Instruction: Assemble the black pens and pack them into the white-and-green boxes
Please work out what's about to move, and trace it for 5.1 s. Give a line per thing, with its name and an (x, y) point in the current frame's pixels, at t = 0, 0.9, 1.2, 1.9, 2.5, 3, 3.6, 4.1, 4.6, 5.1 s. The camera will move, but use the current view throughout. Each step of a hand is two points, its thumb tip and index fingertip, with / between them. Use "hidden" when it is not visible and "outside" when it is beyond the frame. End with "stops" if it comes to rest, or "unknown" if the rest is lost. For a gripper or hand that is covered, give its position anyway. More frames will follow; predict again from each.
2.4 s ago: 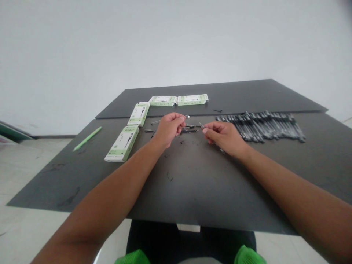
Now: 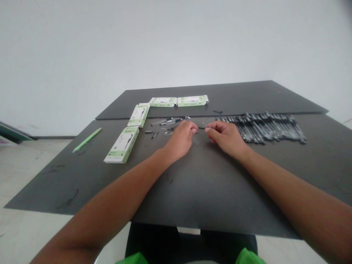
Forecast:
left hand: (194, 129)/(197, 132) (198, 124)/(195, 126) (200, 125)/(197, 128) (201, 129)/(198, 129) stops
right hand: (205, 129)/(207, 133) (201, 135)/(199, 137) (200, 135)/(199, 138) (199, 139)/(206, 134) (200, 137)/(204, 137) (201, 133)/(203, 139) (201, 139)/(206, 135) (201, 137)/(205, 136) (201, 134)/(204, 139) (201, 139)/(204, 136)

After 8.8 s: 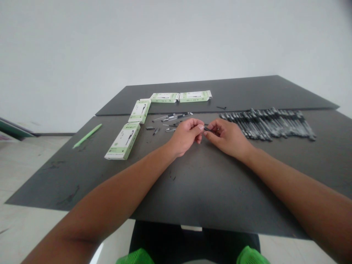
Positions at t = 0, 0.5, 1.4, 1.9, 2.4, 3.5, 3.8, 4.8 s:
left hand: (206, 126)/(203, 127) (205, 126)/(203, 127) (206, 126)/(205, 127) (206, 126)/(205, 127) (189, 113)/(188, 116) (184, 131)/(184, 133) (193, 121)/(195, 120) (199, 118)/(195, 124)
right hand: (204, 133)/(209, 134) (206, 132)/(209, 137) (206, 130)/(212, 140) (204, 130)/(211, 140) (209, 125)/(212, 134) (212, 122)/(215, 133) (210, 126)/(212, 133) (206, 132)/(205, 134)

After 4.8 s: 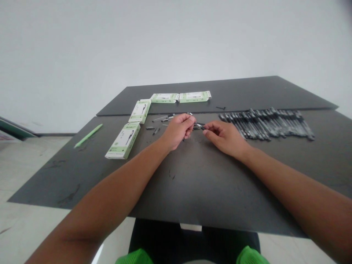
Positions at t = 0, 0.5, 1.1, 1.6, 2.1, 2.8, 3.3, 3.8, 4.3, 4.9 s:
black pen with clear barrel: (212, 132) (212, 133) (212, 130) (217, 124) (218, 125) (218, 126) (217, 125) (211, 131) (211, 132) (229, 115)
clear pen cap with black clip: (197, 125) (197, 126) (200, 119) (207, 111) (208, 112) (208, 112) (206, 111) (200, 122) (199, 123) (221, 103)
left hand: (198, 118)/(194, 124) (199, 117)/(199, 125) (198, 122)/(198, 114) (206, 138)/(205, 107) (208, 142)/(207, 108) (207, 142)/(206, 106) (208, 142)/(205, 106) (201, 120)/(200, 118) (203, 123)/(202, 122) (196, 120)/(195, 118)
right hand: (204, 132)/(204, 133) (204, 135)/(202, 134) (205, 128)/(207, 128) (212, 122)/(213, 122) unknown

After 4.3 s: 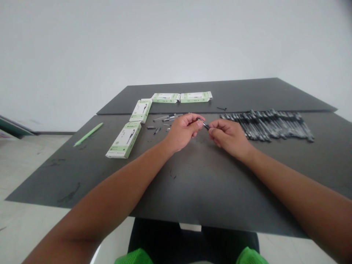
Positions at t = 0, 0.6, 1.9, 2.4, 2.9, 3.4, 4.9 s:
black pen with clear barrel: (213, 132) (232, 115) (251, 127) hidden hidden hidden hidden
clear pen cap with black clip: (202, 122) (223, 103) hidden hidden hidden hidden hidden
black-grip pen with silver tip: hidden hidden (181, 115) (181, 115) (182, 114) (182, 118) (189, 120)
left hand: (206, 123)/(205, 121) (198, 119)/(198, 118) (179, 115)/(181, 114) (168, 112)/(173, 108) (176, 121)/(181, 121) (181, 122)/(184, 123) (187, 116)/(192, 116)
right hand: (208, 130)/(210, 134) (228, 115)/(229, 116) (238, 116)/(239, 118) (210, 137)/(211, 138) stops

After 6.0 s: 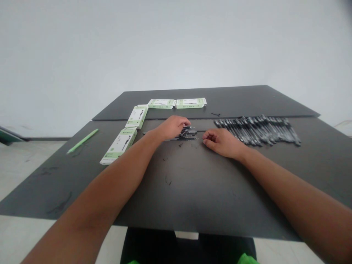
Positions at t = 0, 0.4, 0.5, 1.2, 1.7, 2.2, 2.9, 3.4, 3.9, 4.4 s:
clear pen barrel with black grip: hidden hidden hidden (179, 123) (178, 114) (206, 129) (207, 136) stops
thin ink refill: hidden hidden hidden hidden hidden hidden hidden hidden (169, 145) (174, 128)
left hand: (184, 124)/(191, 126) (186, 130)/(188, 130) (187, 131)/(188, 130) (186, 125)/(186, 125) (188, 116)/(186, 116) (201, 123)/(201, 125) (180, 142)/(183, 144) (179, 143)/(182, 143) (180, 143)/(184, 142) (182, 128)/(183, 125)
right hand: (206, 143)/(205, 143) (206, 142)/(205, 143) (206, 142)/(205, 143) (206, 143)/(205, 143) (204, 141)/(205, 142) (203, 134)/(201, 132) (203, 139)/(202, 134) (203, 140)/(202, 136) (202, 140)/(202, 136) (201, 136)/(203, 139)

